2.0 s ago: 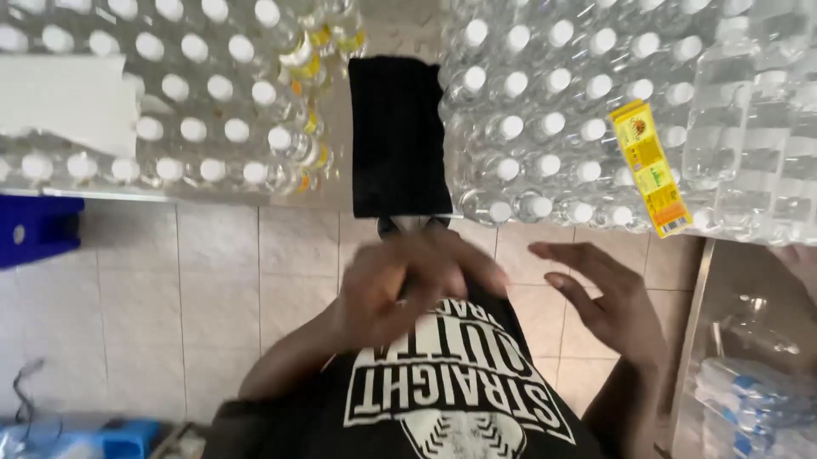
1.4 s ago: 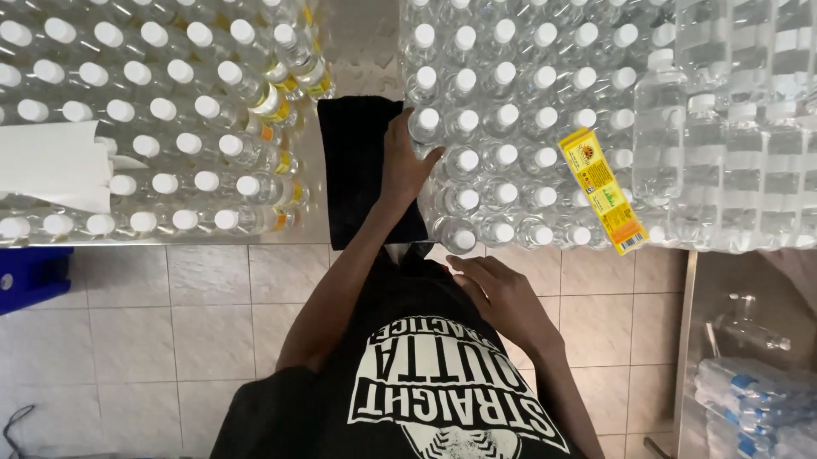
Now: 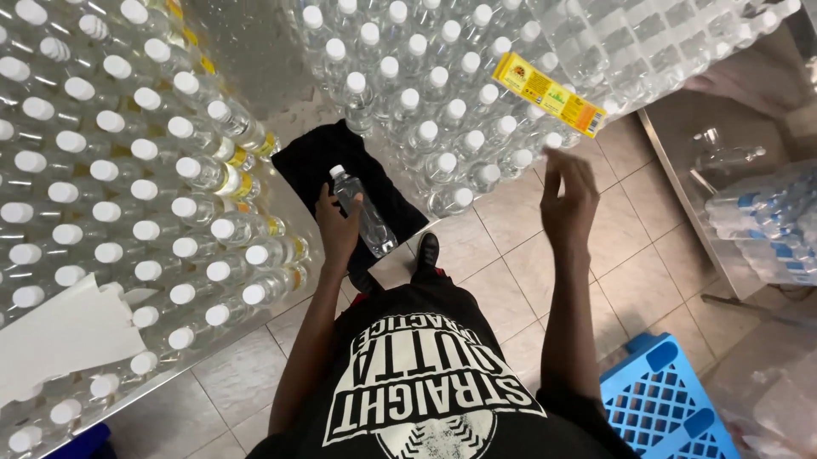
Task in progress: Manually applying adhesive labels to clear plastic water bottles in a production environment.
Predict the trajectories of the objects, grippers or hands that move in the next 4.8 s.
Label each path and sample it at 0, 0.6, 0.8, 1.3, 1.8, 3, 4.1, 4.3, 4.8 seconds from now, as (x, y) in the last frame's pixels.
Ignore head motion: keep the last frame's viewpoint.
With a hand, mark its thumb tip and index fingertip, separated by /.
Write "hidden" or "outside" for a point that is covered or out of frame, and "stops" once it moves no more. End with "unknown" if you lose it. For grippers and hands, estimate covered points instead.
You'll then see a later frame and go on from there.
yellow adhesive label: (549, 96) (550, 85) (548, 85) (450, 177) (456, 197) (449, 194) (422, 221) (390, 234) (397, 189)
white label backing strip: hidden hidden hidden hidden hidden hidden hidden (378, 232) (54, 327)
left hand: (357, 192)/(324, 186) (334, 212)/(330, 211) (344, 210)/(347, 213) (419, 163)/(403, 141) (435, 189)/(425, 176) (403, 198)/(394, 187) (407, 218)/(420, 187) (359, 220)/(383, 201) outside
right hand: (553, 161)/(542, 151) (566, 107)/(557, 99) (576, 101)/(569, 95) (477, 180)/(478, 165) (432, 202)/(441, 170) (479, 177)/(475, 184) (411, 226)/(406, 219) (401, 231)/(391, 221) (445, 188)/(438, 183)

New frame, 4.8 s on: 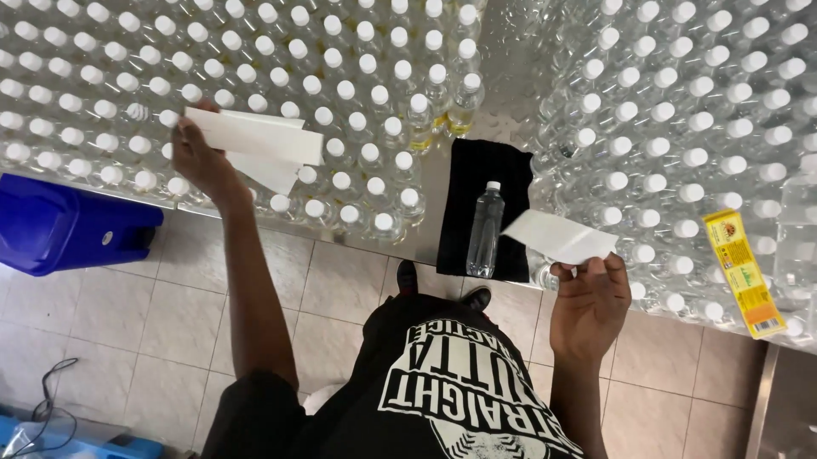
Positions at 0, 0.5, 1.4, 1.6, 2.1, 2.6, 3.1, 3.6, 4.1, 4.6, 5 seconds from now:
clear water bottle with white cap: (485, 231) (485, 231) (485, 231) (485, 231) (485, 231) (485, 231) (485, 231) (485, 231) (521, 214) (507, 218) (511, 230)
yellow adhesive label: (559, 237) (531, 242) (498, 252) (494, 251) (484, 252) (483, 254) (483, 254) (483, 252) (528, 255) (544, 240) (523, 268)
left hand: (181, 104)/(207, 111) (347, 160)/(346, 155) (486, 245)/(470, 233) (479, 246)/(462, 239) (473, 247)/(452, 243) (472, 249)/(453, 247) (472, 250)/(454, 247) (472, 251)/(451, 242) (489, 226)/(466, 198) (520, 196)/(488, 176) (541, 225)/(513, 190)
right hand: (601, 267)/(598, 259) (570, 266)/(568, 253) (521, 272)/(513, 266) (517, 263)/(516, 266) (502, 258)/(504, 262) (501, 261)/(501, 262) (500, 260)/(501, 262) (486, 256)/(502, 253) (517, 273)/(550, 251) (496, 271)/(542, 246) (511, 277)/(539, 229)

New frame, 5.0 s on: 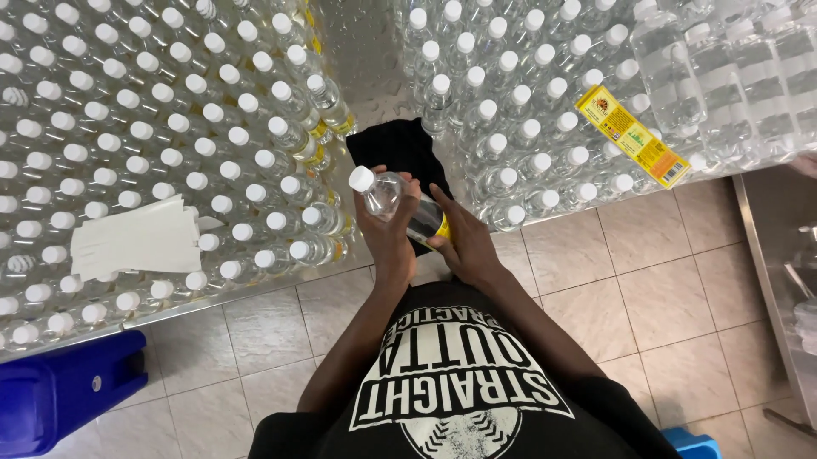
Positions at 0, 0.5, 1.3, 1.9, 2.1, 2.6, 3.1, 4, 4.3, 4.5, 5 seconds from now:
clear water bottle with white cap: (401, 204) (463, 200) (471, 247) (358, 144) (339, 140) (325, 138) stops
clear water bottle with white cap: (438, 105) (438, 105) (438, 105) (438, 105) (438, 105) (438, 105) (443, 105) (416, 217) (412, 218) (420, 211) (420, 211)
yellow adhesive label: (438, 229) (407, 189) (443, 240) (343, 159) stops
left hand: (419, 187)/(384, 167) (486, 227)/(443, 165) (461, 248)/(446, 213) (429, 235)/(406, 210) (436, 252)/(418, 223) (432, 257)/(419, 230) (417, 265)/(410, 240) (401, 353)/(426, 338) (406, 331)/(424, 327) (414, 316)/(426, 313) (447, 273)/(451, 271)
right hand: (427, 244)/(435, 188) (444, 229)/(474, 192) (448, 273)/(456, 222) (344, 166)/(371, 132) (329, 161)/(343, 126) (324, 157)/(339, 117) (420, 106)/(459, 70) (396, 198)/(415, 171) (406, 198)/(420, 167) (528, 168)/(519, 147) (626, 160)/(617, 148)

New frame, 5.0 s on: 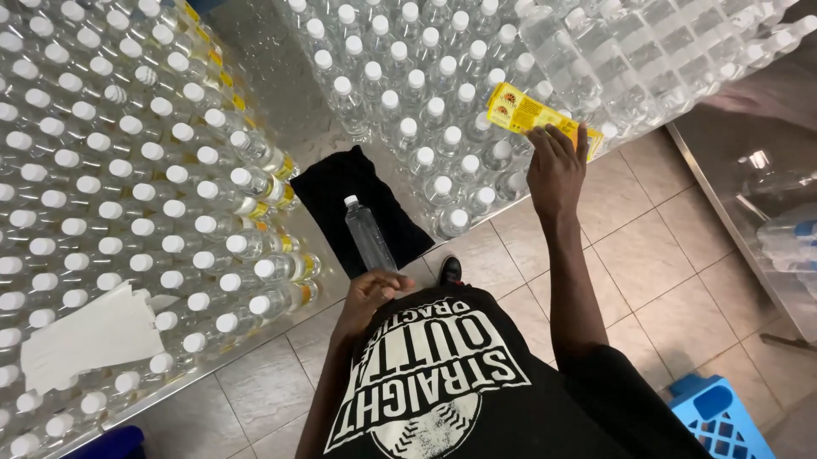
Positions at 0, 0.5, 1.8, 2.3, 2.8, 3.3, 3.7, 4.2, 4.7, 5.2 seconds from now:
yellow adhesive label: (541, 125) (438, 191) (373, 215) (406, 220) (390, 223) (374, 246) (351, 220) (384, 216) (365, 219) (362, 231)
white label backing strip: hidden hidden hidden hidden hidden (375, 248) (192, 273) (86, 332) stops
left hand: (396, 289)/(401, 286) (418, 193)/(399, 165) (338, 204)/(310, 191) (377, 224)/(357, 206) (395, 234)/(396, 206) (355, 245)/(370, 233) (86, 311)/(103, 286) (15, 365)/outside (379, 249)/(363, 225) (350, 244)/(343, 241)
right hand: (539, 142)/(528, 133) (478, 189)/(463, 179) (431, 243)/(431, 237) (439, 197)/(436, 197) (400, 231)/(394, 228) (374, 242)/(368, 239) (417, 203)/(410, 198) (416, 212)/(415, 207) (375, 231)/(368, 221) (401, 236)/(399, 233)

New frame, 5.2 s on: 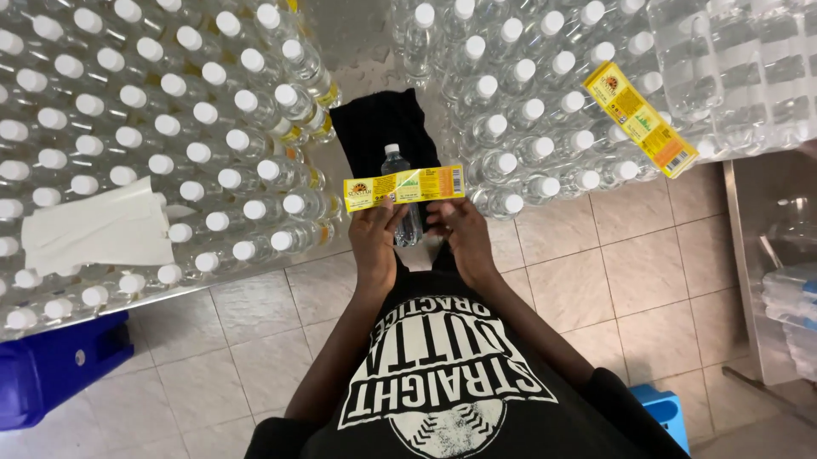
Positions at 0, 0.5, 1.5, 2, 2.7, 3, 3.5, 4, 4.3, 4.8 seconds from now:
clear water bottle with white cap: (401, 194) (401, 194) (401, 194) (401, 194) (394, 185) (375, 201) (371, 206) (384, 210) (418, 216) (474, 206)
yellow adhesive label: (405, 187) (399, 211) (406, 221) (405, 223) (432, 212) (421, 211) (423, 210) (421, 236) (421, 219) (419, 187)
left hand: (389, 199)/(380, 192) (387, 212)/(380, 212) (395, 221)/(385, 225) (396, 222)/(387, 226) (380, 206)/(361, 188) (377, 181)/(354, 165) (387, 190)/(360, 175) (410, 210)/(372, 180) (455, 239)/(406, 176) (433, 230)/(412, 198)
right hand: (444, 204)/(440, 198) (424, 205)/(425, 212) (425, 215)/(430, 219) (421, 219)/(428, 223) (424, 236)/(449, 198) (418, 234)/(458, 183) (402, 242)/(411, 202) (411, 254)/(421, 201) (427, 232)/(437, 197) (438, 218)/(478, 184)

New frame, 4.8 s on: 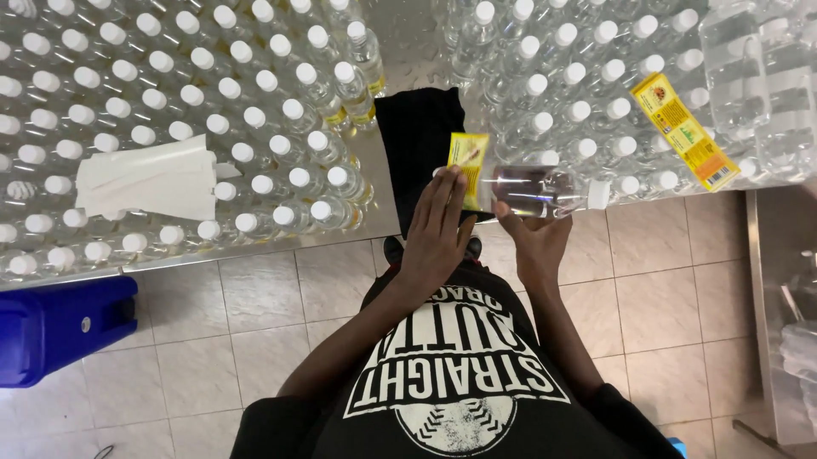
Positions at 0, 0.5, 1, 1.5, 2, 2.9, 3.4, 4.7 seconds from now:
clear water bottle with white cap: (523, 191) (469, 228) (364, 133) (339, 121) stops
clear water bottle with white cap: (475, 40) (475, 40) (475, 40) (475, 40) (471, 38) (432, 187) (447, 173) (447, 173)
yellow adhesive label: (468, 170) (444, 234) (363, 146) (358, 143) stops
left hand: (476, 214)/(463, 177) (473, 259)/(454, 214) (418, 270)/(398, 239) (407, 265)/(393, 240) (406, 260)/(397, 237) (414, 254)/(412, 233) (384, 139)/(415, 124) (487, 188)/(496, 172)
right hand: (484, 201)/(525, 174) (458, 257)/(458, 204) (356, 152)/(369, 114) (362, 151)/(364, 126) (452, 48)/(486, 13) (414, 165)/(433, 142) (385, 244)/(396, 193) (659, 144)/(661, 125)

